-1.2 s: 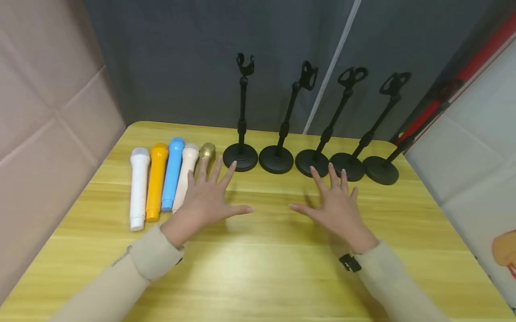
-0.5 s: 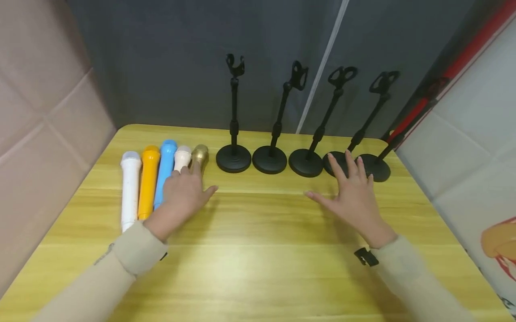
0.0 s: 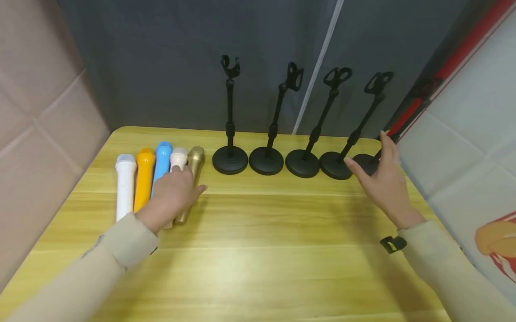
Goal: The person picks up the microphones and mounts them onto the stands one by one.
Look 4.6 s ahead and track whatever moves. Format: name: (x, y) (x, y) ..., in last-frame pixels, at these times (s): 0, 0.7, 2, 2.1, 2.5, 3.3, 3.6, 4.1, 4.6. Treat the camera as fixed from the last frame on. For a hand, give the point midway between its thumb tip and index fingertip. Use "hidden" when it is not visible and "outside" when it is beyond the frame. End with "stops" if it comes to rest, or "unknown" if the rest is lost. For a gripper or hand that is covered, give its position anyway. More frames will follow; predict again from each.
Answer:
gold microphone: (191, 179) (193, 179) (195, 180) (196, 180) (195, 173) (202, 160) (207, 155) (215, 139) (219, 133)
black microphone stand: (393, 139) (393, 139) (396, 137) (396, 137) (396, 138) (399, 143) (400, 148) (399, 156) (389, 162)
left hand: (194, 183) (196, 183) (197, 189) (198, 188) (197, 183) (203, 174) (212, 168) (224, 152) (221, 140)
right hand: (366, 145) (412, 130) (404, 127) (399, 128) (394, 133) (400, 140) (402, 144) (399, 154) (385, 162)

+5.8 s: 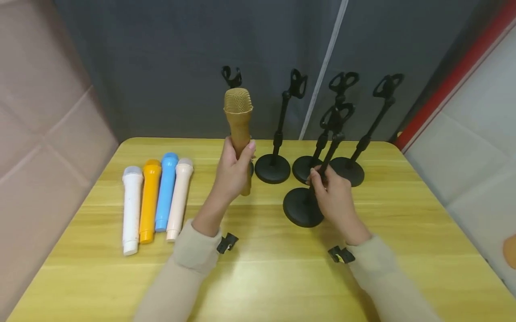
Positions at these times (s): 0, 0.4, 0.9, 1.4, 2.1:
gold microphone: (240, 137) (241, 131) (238, 122) (238, 116) (258, 95)
black microphone stand: (322, 170) (299, 170) (280, 172) (273, 174) (268, 174)
left hand: (250, 140) (247, 137) (246, 130) (255, 125) (274, 112)
right hand: (312, 172) (289, 174) (272, 175) (263, 179) (259, 183)

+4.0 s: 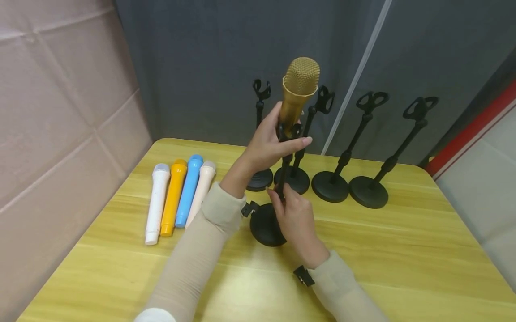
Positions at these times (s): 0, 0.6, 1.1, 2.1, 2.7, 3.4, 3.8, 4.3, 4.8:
gold microphone: (293, 106) (292, 107) (291, 115) (295, 118) stops
left hand: (304, 122) (305, 126) (306, 133) (277, 134) (284, 193) (285, 199) stops
right hand: (272, 194) (272, 194) (272, 195) (268, 196) (267, 218) (267, 227) stops

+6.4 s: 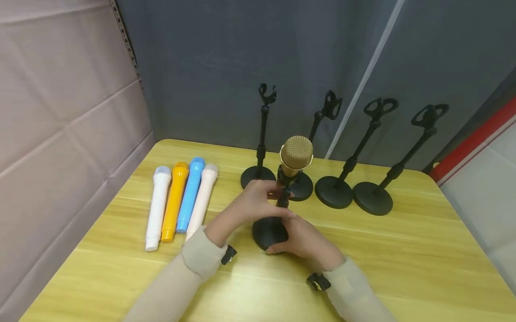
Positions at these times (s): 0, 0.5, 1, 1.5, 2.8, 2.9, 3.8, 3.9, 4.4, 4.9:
gold microphone: (291, 168) (291, 168) (290, 168) (290, 168) (293, 166) (300, 168) (343, 174) (348, 175) (377, 181) (406, 186)
black microphone stand: (282, 203) (283, 203) (283, 202) (282, 202) (283, 207) (287, 209) (323, 212) (328, 213) (352, 218) (376, 224)
left hand: (292, 208) (289, 208) (290, 210) (290, 211) (270, 242) (273, 243) (307, 240) (311, 241) (334, 250) (359, 260)
right hand: (270, 230) (270, 229) (271, 231) (270, 231) (274, 234) (277, 235) (308, 242) (312, 242) (333, 247) (355, 247)

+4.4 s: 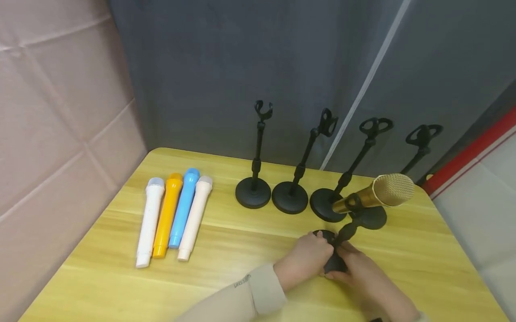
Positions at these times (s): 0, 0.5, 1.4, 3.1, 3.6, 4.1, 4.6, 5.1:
gold microphone: (372, 196) (401, 202) (429, 201) (471, 182) stops
black microphone stand: (347, 233) (370, 239) (394, 237) (434, 216) (433, 211) stops
left hand: (328, 265) (353, 275) (374, 271) (414, 248) (411, 243) (403, 256) (361, 258) (265, 226)
right hand: (328, 262) (349, 263) (371, 258) unknown

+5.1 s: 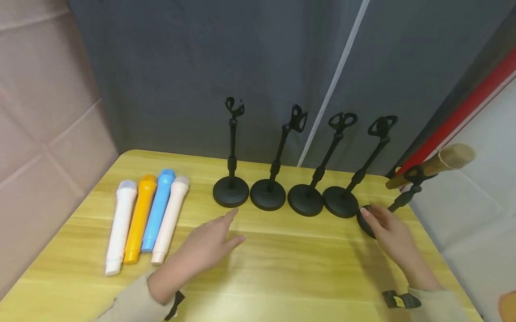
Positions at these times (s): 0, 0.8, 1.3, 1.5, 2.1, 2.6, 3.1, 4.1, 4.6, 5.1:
pale pink microphone: (170, 219) (170, 219) (170, 219) (170, 219) (162, 221) (167, 219) (165, 221) (166, 215) (171, 205) (182, 198)
black microphone stand: (359, 176) (359, 176) (359, 176) (359, 176) (359, 176) (360, 176) (362, 181) (362, 193) (360, 197) (355, 204)
left hand: (241, 224) (171, 220) (163, 222) (162, 221) (171, 222) (173, 223) (173, 224) (172, 221) (176, 209) (191, 203)
right hand: (369, 209) (367, 178) (366, 171) (365, 169) (358, 165) (354, 173) (356, 178) (355, 192) (352, 197) (347, 203)

